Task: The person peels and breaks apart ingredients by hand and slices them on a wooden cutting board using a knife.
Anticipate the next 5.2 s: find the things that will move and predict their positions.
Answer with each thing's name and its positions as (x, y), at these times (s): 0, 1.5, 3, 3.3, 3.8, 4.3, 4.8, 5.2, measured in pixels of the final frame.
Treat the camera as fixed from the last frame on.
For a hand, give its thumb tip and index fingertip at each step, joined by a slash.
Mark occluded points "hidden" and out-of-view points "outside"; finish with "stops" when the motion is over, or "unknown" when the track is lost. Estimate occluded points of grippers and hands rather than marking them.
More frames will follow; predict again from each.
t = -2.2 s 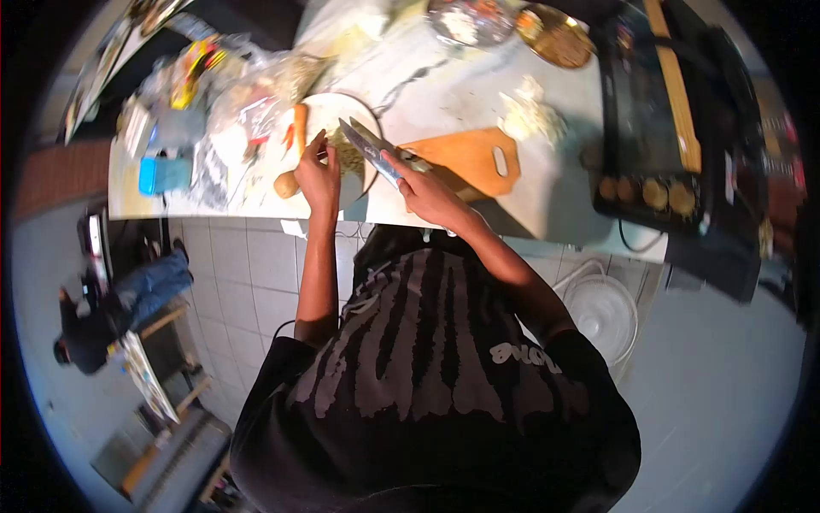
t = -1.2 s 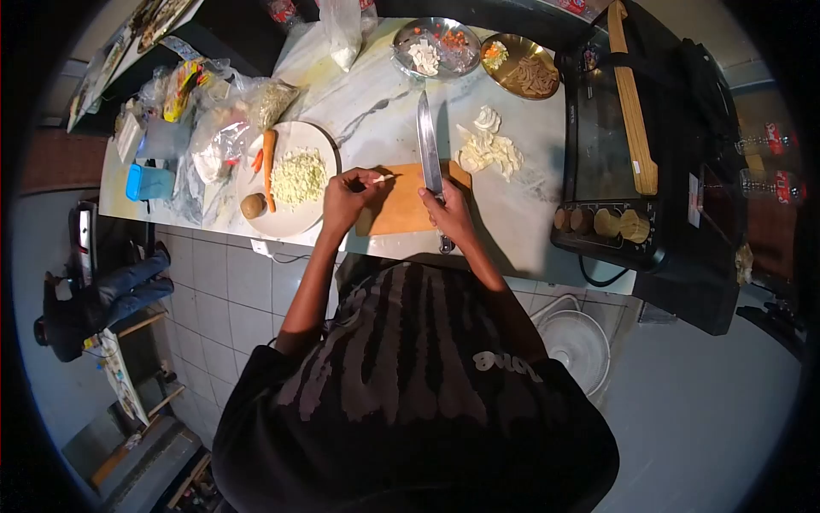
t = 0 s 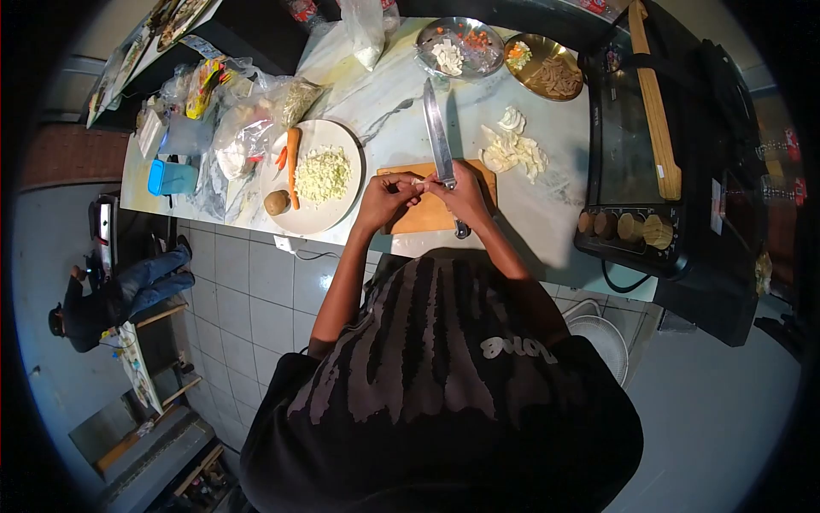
large kitchen knife: (443, 156) (443, 164) (438, 212) (441, 214) (439, 217) (440, 210) (433, 193) (429, 187)
left hand: (420, 185)/(422, 183) (421, 187)/(416, 177) (422, 205)/(425, 195) stops
right hand: (426, 183)/(436, 177) (428, 188)/(438, 180) (458, 256)/(450, 225) (459, 261)/(453, 227) (457, 256)/(449, 226) (460, 252)/(450, 222) (456, 238)/(445, 199) (456, 229)/(442, 188)

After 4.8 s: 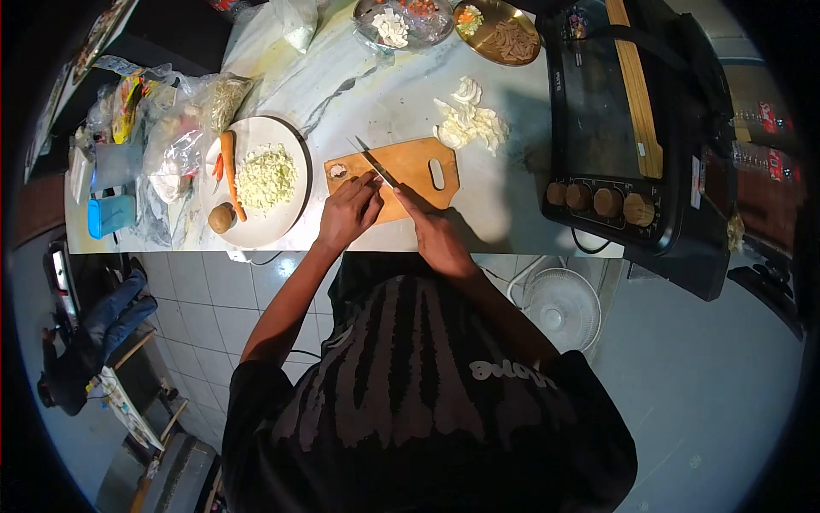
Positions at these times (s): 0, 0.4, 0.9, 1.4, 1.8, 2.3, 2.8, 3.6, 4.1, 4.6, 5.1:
large kitchen knife: (389, 181) (384, 175) (386, 174) (393, 193) (393, 192) (399, 202) (429, 195) (419, 125) (392, 103) (408, 147) (363, 163)
left hand: (375, 193)/(379, 179) (375, 192)/(378, 179) (377, 193)/(381, 179) (380, 195)/(381, 184) (380, 193)/(380, 183) (379, 192)/(380, 183) (386, 191)/(382, 184) (381, 188)/(381, 176) (382, 189)/(378, 180) (382, 192)/(384, 180) (369, 145)/(376, 168)
right hand: (420, 225)/(404, 187) (419, 216)/(400, 176) (423, 210)/(405, 178) (418, 235)/(408, 203) (421, 237)/(408, 205) (427, 246)/(413, 213) (425, 232)/(438, 217) (388, 171)/(397, 166) (369, 157)/(379, 149) (395, 185)/(411, 171) (479, 186)/(490, 164)

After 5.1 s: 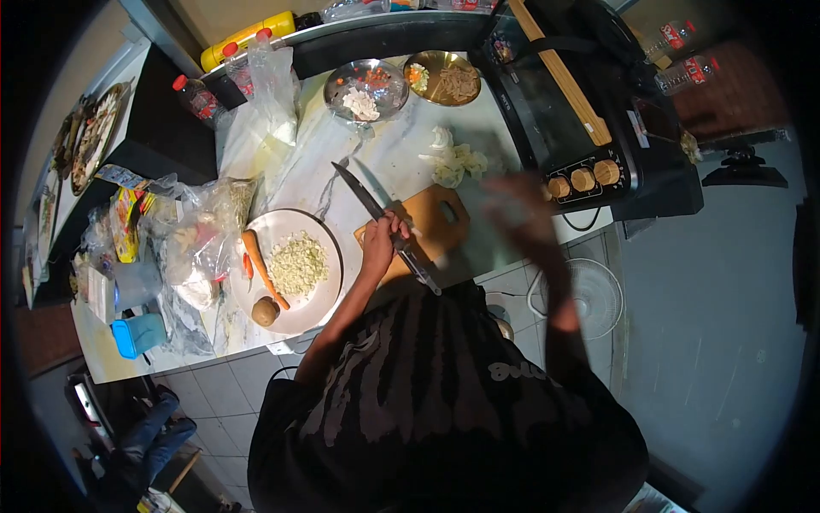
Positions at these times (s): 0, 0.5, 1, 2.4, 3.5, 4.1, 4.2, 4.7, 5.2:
large kitchen knife: (384, 224) (385, 229) (387, 225) (455, 234) (638, 263) (638, 278) (639, 282) (629, 278) (619, 281)
left hand: (385, 207)/(396, 225) (384, 209)/(392, 230) (393, 208)/(398, 231) (436, 196)/(468, 222) (658, 239)/(641, 264) (656, 254)/(643, 276) (658, 259)/(643, 281) (645, 251)/(635, 278) (635, 252)/(625, 280)
right hand: (491, 205)/(493, 185) (673, 144)/(655, 98) (672, 141)/(650, 95) (464, 281)/(463, 275) (614, 287)/(606, 281) (620, 297)/(613, 290) (622, 300)/(614, 298) (608, 299)/(601, 296) (599, 306)/(592, 300)

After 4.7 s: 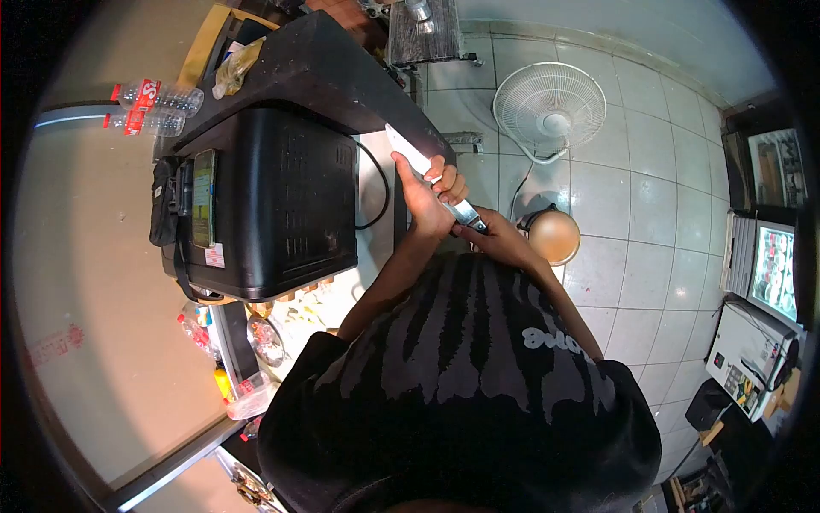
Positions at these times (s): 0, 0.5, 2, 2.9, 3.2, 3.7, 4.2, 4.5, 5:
large kitchen knife: (434, 178) (432, 202) (374, 345) (313, 353) (313, 350) (312, 347) (309, 361) (312, 353) (319, 361)
left hand: (388, 150)/(427, 179) (387, 174)/(426, 202) (346, 371)/(341, 368) (331, 370)/(331, 365) (330, 371)/(330, 366) (339, 367)/(329, 364) (333, 370)/(322, 361) (334, 367)/(333, 360) (336, 371)/(333, 368)
right hand: (454, 228)/(455, 223) (454, 251)/(454, 242) (406, 365)/(409, 356) (334, 368)/(329, 360) (334, 364)/(326, 356) (332, 359)/(327, 351) (331, 366)/(324, 360) (333, 358)/(326, 354) (338, 357)/(331, 353)

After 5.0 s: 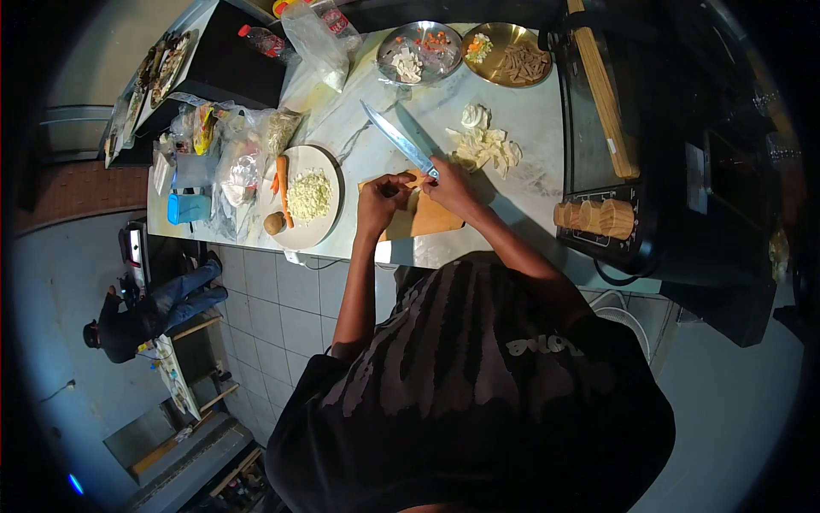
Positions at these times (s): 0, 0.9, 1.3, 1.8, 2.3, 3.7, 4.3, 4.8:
large kitchen knife: (410, 150) (421, 175) (420, 202) stops
small white ingredient piece: (416, 182) (402, 192) (403, 193) (403, 194) (397, 195) (398, 195) (400, 189) hidden
right hand: (422, 182)/(426, 169) (434, 206)/(436, 185) (433, 248)/(429, 216) (439, 246)/(432, 216) (444, 252)/(430, 214) (442, 255)/(430, 221) (439, 251)/(430, 219) (440, 247)/(433, 216)

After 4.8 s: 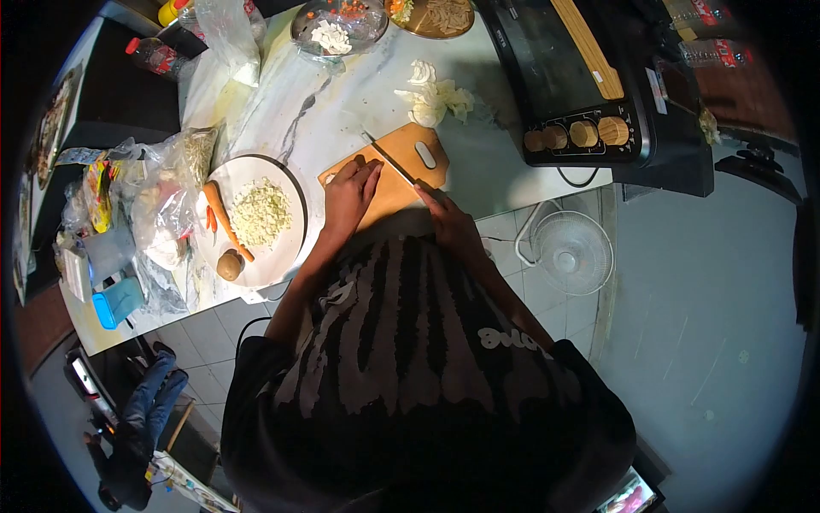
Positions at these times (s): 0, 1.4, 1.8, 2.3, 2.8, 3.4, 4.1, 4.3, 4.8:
large kitchen knife: (401, 172) (396, 182) (393, 183) (393, 184) (391, 184) (396, 177) (391, 182) (394, 178) (387, 185)
small white ingredient piece: hidden (360, 172) (359, 179) (358, 176) hidden hidden hidden hidden (359, 201)
small round white-brown ingredient piece: hidden hidden hidden hidden hidden (330, 179) (330, 179) (337, 177) (354, 172)
left hand: (378, 168)/(376, 162) (374, 170)/(370, 167) (374, 172)/(370, 167) (371, 171)/(368, 166) (372, 176)/(368, 168) (372, 194)/(371, 174) (368, 187)/(370, 172) (368, 178)/(366, 169) (368, 175)/(352, 173)
right hand: (433, 209)/(418, 181) (426, 224)/(412, 193) (427, 226)/(410, 194) (421, 223)/(409, 196) (424, 229)/(407, 195) (426, 221)/(412, 191) (422, 222)/(407, 193) stops

